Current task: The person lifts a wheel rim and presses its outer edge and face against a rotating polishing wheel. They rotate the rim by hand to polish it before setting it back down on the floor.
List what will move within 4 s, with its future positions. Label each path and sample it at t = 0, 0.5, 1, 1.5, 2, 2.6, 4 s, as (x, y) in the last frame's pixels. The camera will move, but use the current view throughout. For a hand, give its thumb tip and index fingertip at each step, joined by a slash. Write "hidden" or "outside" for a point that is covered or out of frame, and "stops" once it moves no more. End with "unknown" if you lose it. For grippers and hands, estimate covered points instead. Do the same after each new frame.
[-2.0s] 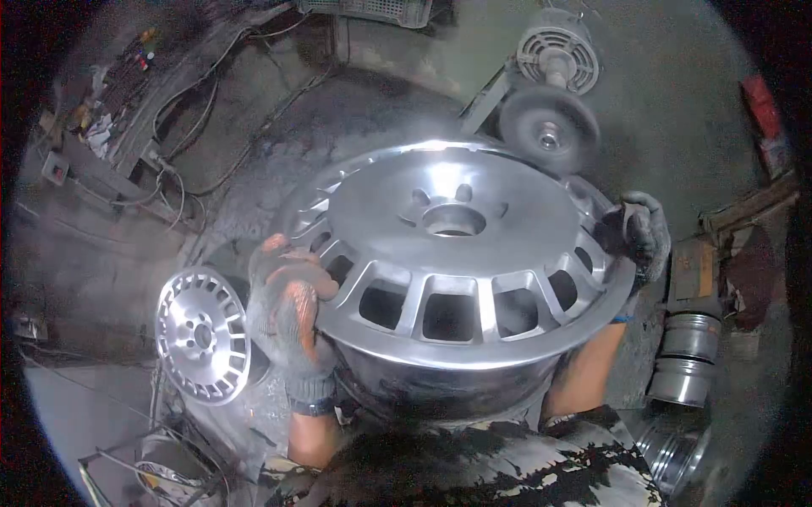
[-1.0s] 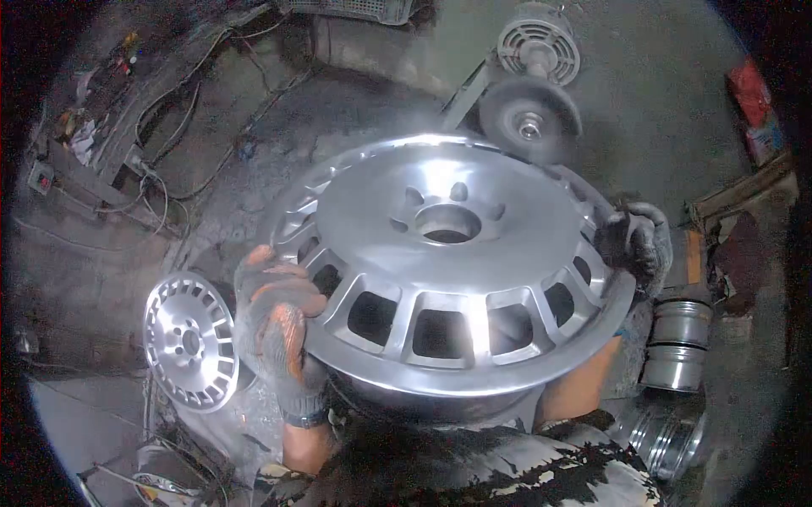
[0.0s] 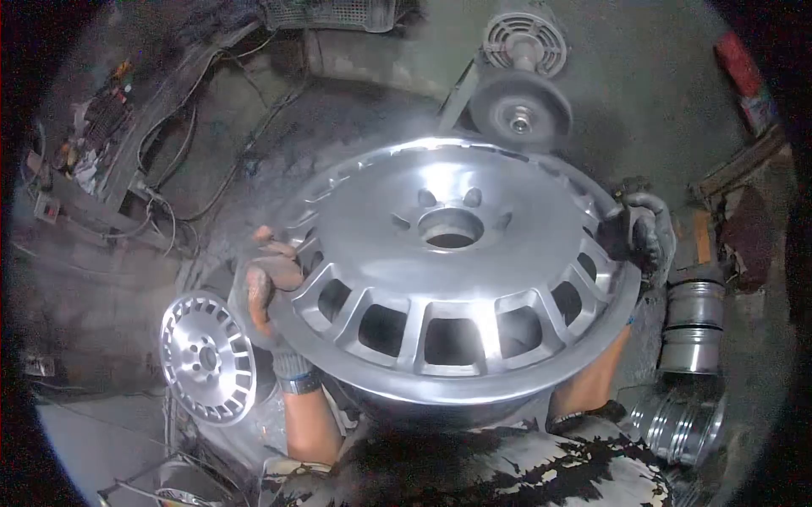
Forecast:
silver slotted alloy wheel rim: (450, 260) (431, 247) (447, 249) (457, 252) (440, 248) (439, 262) (435, 247)
left hand: (255, 281)/(266, 240) (260, 285)/(282, 265) (292, 298)/(309, 283) (312, 317)/(321, 292) (288, 305)/(291, 273) (246, 272)/(287, 272) (304, 307)/(322, 302)
right hand: (649, 209)/(629, 196) (618, 175)/(602, 165) (636, 195)/(620, 182) (649, 209)/(635, 192) (635, 189)/(616, 178) (646, 228)/(631, 213) (627, 184)/(617, 174)

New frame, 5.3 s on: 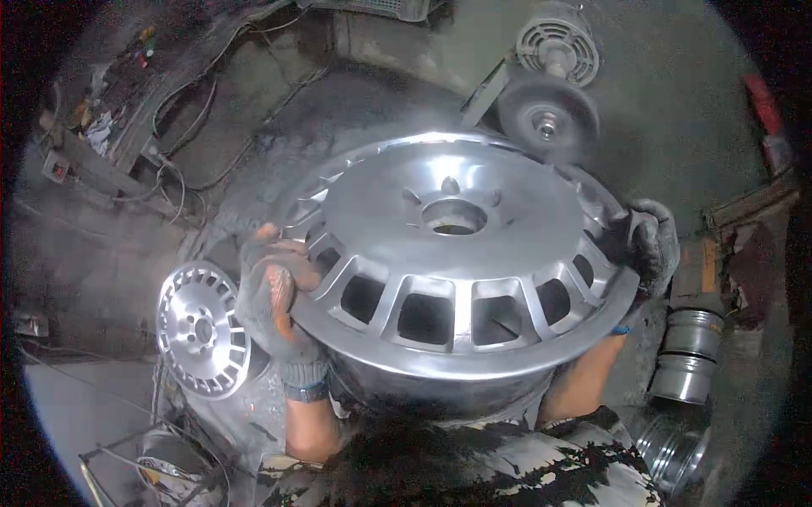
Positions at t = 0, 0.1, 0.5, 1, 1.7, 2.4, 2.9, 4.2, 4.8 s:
silver slotted alloy wheel rim: (453, 248) (460, 253) (469, 260) (452, 249) (460, 256) (458, 249) (440, 255) (452, 253) (460, 260)
left hand: (280, 272)/(307, 266) (289, 278)/(313, 275) (307, 290)/(278, 240) (292, 280)/(289, 246) (282, 241)/(301, 234) (269, 245)/(300, 237) (274, 272)/(301, 264) (314, 288)/(317, 269) (338, 318)/(339, 293)
right hand: (646, 222)/(640, 203) (657, 239)/(648, 216) (668, 260)/(664, 236) (639, 201)/(635, 187) (660, 240)/(646, 221) (654, 229)/(646, 211) (648, 218)/(639, 203) (650, 224)/(635, 209) (667, 272)/(668, 241)

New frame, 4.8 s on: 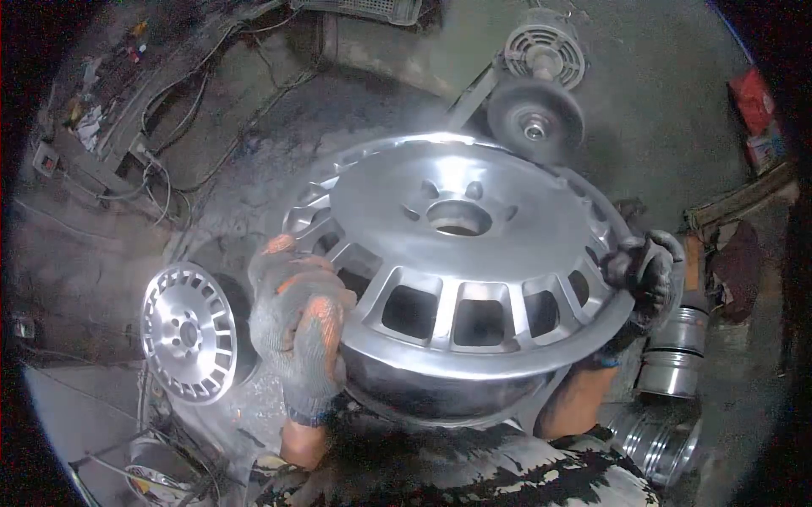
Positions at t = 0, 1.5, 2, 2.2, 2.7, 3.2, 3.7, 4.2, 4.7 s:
silver slotted alloy wheel rim: (458, 250) (451, 239) (449, 240) (453, 244) (450, 243) (461, 241) (445, 234) (460, 252) (450, 241)
left hand: (340, 306)/(338, 284) (285, 247)/(304, 242) (279, 244)/(305, 240) (270, 240)/(299, 237) (261, 236)/(285, 226) (267, 247)/(295, 229) (266, 244)/(291, 236) (264, 239)/(290, 230) (268, 255)/(290, 242)
right hand: (654, 261)/(654, 232) (633, 189)/(616, 174) (618, 170)/(604, 161) (637, 192)/(619, 182) (645, 204)/(624, 191) (647, 207)/(631, 193) (626, 182)/(613, 170) (657, 233)/(637, 220) (640, 209)/(626, 200)

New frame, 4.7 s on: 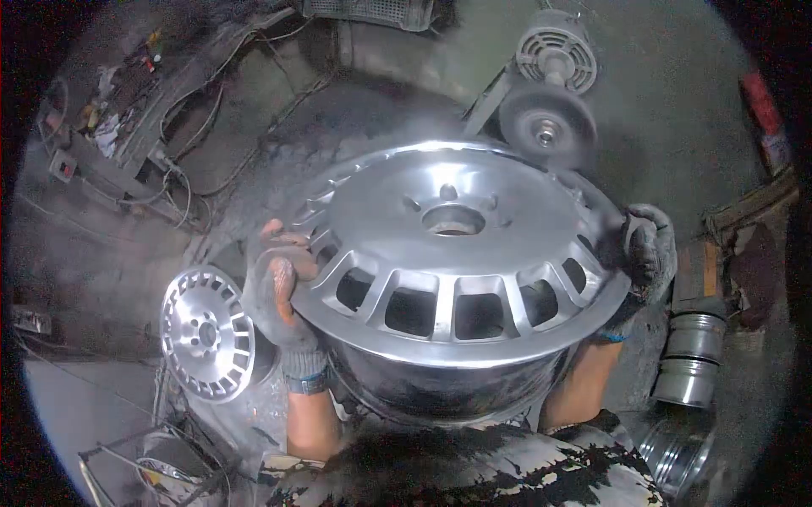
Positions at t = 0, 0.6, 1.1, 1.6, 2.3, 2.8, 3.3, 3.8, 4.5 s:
left hand: (281, 264)/(303, 251) (293, 253)/(314, 244) (284, 249)/(307, 243) (272, 238)/(297, 232) (284, 254)/(305, 232) (295, 270)/(317, 260) (285, 257)/(303, 248) (270, 249)/(295, 242) (273, 249)/(298, 237)
right hand: (645, 217)/(634, 207) (654, 203)/(635, 188) (644, 205)/(627, 191) (640, 202)/(625, 190) (649, 216)/(638, 199) (631, 193)/(622, 178) (639, 200)/(626, 189) (638, 199)/(622, 187) (633, 188)/(619, 177)

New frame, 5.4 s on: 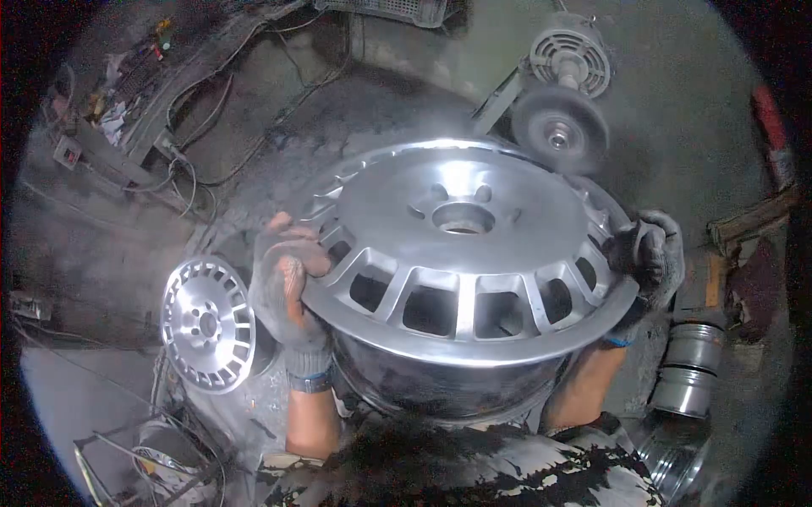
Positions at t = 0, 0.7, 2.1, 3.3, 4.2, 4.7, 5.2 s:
silver slotted alloy wheel rim: (462, 251) (465, 250) (459, 243) (466, 250) (468, 249) (461, 241) (489, 258)
left hand: (294, 263)/(315, 252) (308, 267)/(321, 251) (280, 231)/(304, 225) (331, 278)/(337, 261) (282, 258)/(281, 214) (281, 241)/(308, 235) (296, 257)/(313, 223)
right hand: (654, 229)/(648, 214) (641, 195)/(632, 179) (638, 191)/(631, 177) (640, 190)/(625, 179) (660, 220)/(643, 208) (651, 203)/(634, 190) (675, 256)/(664, 235)

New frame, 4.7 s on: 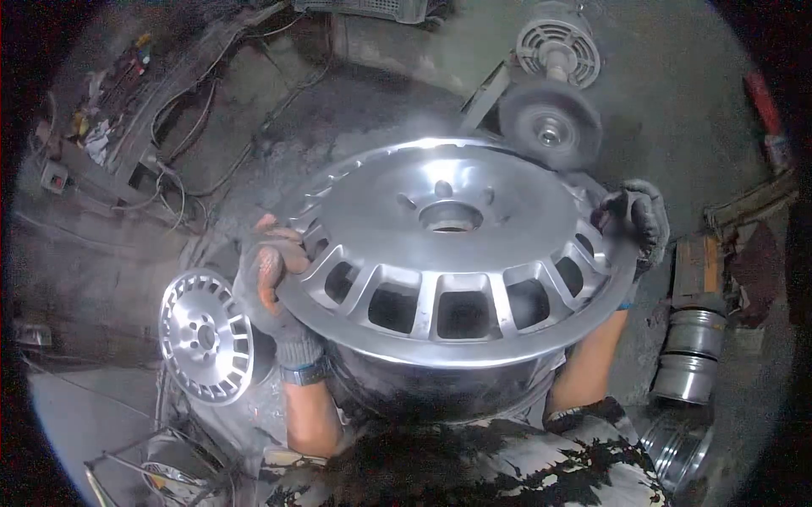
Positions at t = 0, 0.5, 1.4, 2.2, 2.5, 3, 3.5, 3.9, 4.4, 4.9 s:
silver slotted alloy wheel rim: (450, 250) (480, 265) (461, 259) (466, 254) (466, 248) (485, 268) (470, 259) (470, 257) (499, 243) (490, 234)
left hand: (268, 260)/(295, 251) (284, 274)/(300, 237) (280, 267)/(287, 234) (279, 260)/(292, 234) (264, 263)/(292, 248) (296, 309)/(314, 282) (321, 317)/(331, 300) (289, 281)/(326, 288) (289, 298)/(314, 272) (285, 263)/(291, 237)
right hand: (646, 198)/(627, 185) (671, 251)/(660, 229) (632, 182)/(616, 169) (647, 210)/(635, 194) (639, 191)/(623, 177) (666, 231)/(646, 212) (659, 216)/(641, 200) (657, 221)/(638, 209) (661, 236)/(641, 222) (647, 201)/(632, 190)

